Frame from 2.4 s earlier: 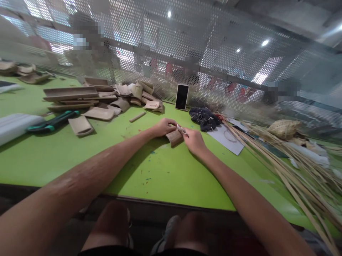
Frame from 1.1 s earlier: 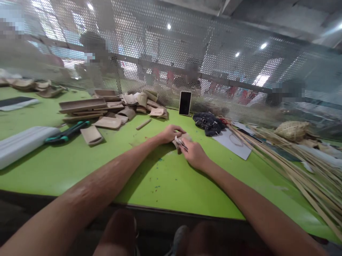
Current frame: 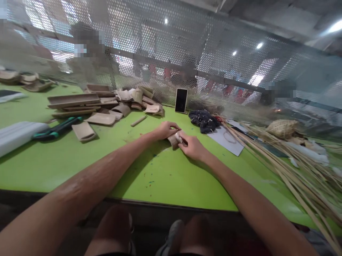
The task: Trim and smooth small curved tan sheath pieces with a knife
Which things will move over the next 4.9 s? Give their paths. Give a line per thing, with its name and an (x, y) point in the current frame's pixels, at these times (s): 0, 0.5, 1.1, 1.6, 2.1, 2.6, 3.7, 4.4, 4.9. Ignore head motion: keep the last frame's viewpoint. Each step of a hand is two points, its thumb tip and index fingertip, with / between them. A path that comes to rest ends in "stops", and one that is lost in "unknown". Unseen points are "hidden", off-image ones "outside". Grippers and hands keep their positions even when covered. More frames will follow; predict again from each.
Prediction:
folded whitish sandpaper: (180, 138) (175, 141) (187, 133) (179, 136) (172, 141) (173, 141) (186, 135) (177, 139) (182, 134)
right hand: (180, 142)/(178, 139) (178, 142)/(177, 138) (185, 138)/(183, 134) (180, 140)/(177, 137) (177, 143)/(174, 139) (176, 143)/(175, 138) (185, 138)/(184, 135) (178, 142)/(177, 138) (181, 139)/(179, 133)

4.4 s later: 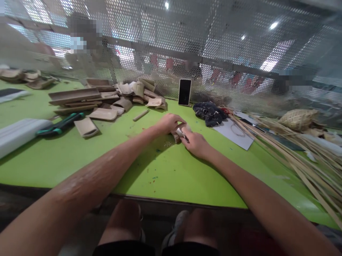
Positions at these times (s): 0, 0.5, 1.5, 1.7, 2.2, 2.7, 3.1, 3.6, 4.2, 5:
folded whitish sandpaper: (181, 134) (186, 129) (177, 136) (180, 132) (181, 131) (181, 130) (189, 126) (188, 127) (192, 126) (193, 125)
right hand: (182, 137)/(181, 132) (186, 134)/(183, 127) (176, 141)/(175, 139) (180, 135)/(179, 133) (179, 137)/(177, 133) (181, 136)/(179, 132) (188, 131)/(187, 128) (187, 132)/(185, 129) (188, 129)/(188, 128) (190, 126)/(189, 120)

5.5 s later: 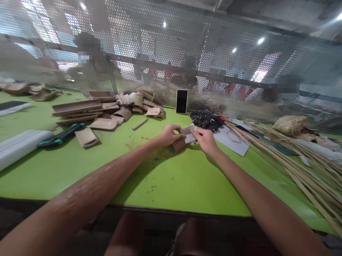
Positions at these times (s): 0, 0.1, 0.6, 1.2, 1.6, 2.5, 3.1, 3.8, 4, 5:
folded whitish sandpaper: (189, 134) (189, 134) (188, 136) (198, 132) (189, 137) (184, 138) (186, 135) (188, 135) (178, 144) (188, 134)
left hand: (185, 136)/(183, 135) (186, 136)/(184, 136) (188, 140)/(185, 138) (184, 133)/(188, 131) (184, 132)/(188, 128) (182, 130)/(185, 134) (184, 128)/(184, 134) (183, 127)/(182, 127) (183, 126)/(183, 129) (183, 125)/(183, 132)
right hand: (191, 130)/(191, 137) (191, 131)/(190, 136) (188, 136)/(186, 133) (196, 130)/(193, 130) (188, 137)/(183, 135) (182, 138)/(179, 141) (185, 136)/(183, 138) (184, 137)/(182, 140) (178, 140)/(177, 144) (183, 137)/(181, 140)

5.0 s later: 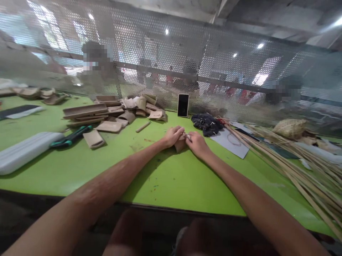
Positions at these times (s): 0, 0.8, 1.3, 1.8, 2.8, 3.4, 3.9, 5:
folded whitish sandpaper: (188, 137) (185, 138) (178, 144) (183, 141) (186, 139) (192, 135) (183, 138) (185, 137)
left hand: (183, 128)/(183, 134) (181, 129)/(184, 134) (182, 130)/(184, 134) (182, 130)/(184, 134) (181, 131)/(184, 135) (180, 134)/(184, 134) stops
right hand: (183, 139)/(181, 142) (183, 140)/(182, 144) (179, 143)/(179, 148) (179, 143)/(182, 148) (183, 139)/(187, 143) (190, 136)/(191, 142) (186, 139)/(182, 139) (187, 139)/(182, 141)

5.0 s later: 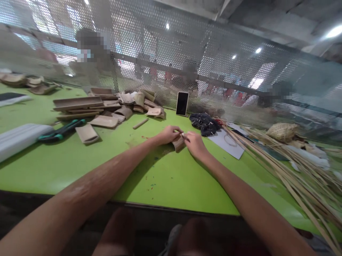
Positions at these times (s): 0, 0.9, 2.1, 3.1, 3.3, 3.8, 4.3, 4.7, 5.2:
left hand: (178, 134)/(182, 134) (173, 136)/(181, 134) stops

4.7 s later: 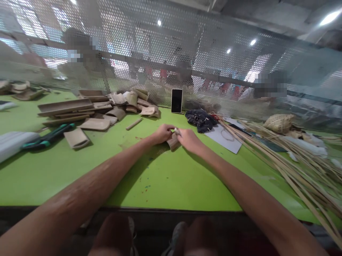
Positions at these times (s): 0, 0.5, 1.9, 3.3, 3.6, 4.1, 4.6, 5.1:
folded whitish sandpaper: (177, 132) (182, 129) (186, 130) (170, 143) (175, 138) (175, 135) (173, 138) (177, 133)
right hand: (178, 136)/(177, 138) (181, 133)/(181, 137) (183, 132)/(184, 136) (170, 144)/(174, 150) (174, 139)/(175, 143) (173, 136)/(173, 140) (173, 139)/(171, 142) (176, 137)/(174, 139)

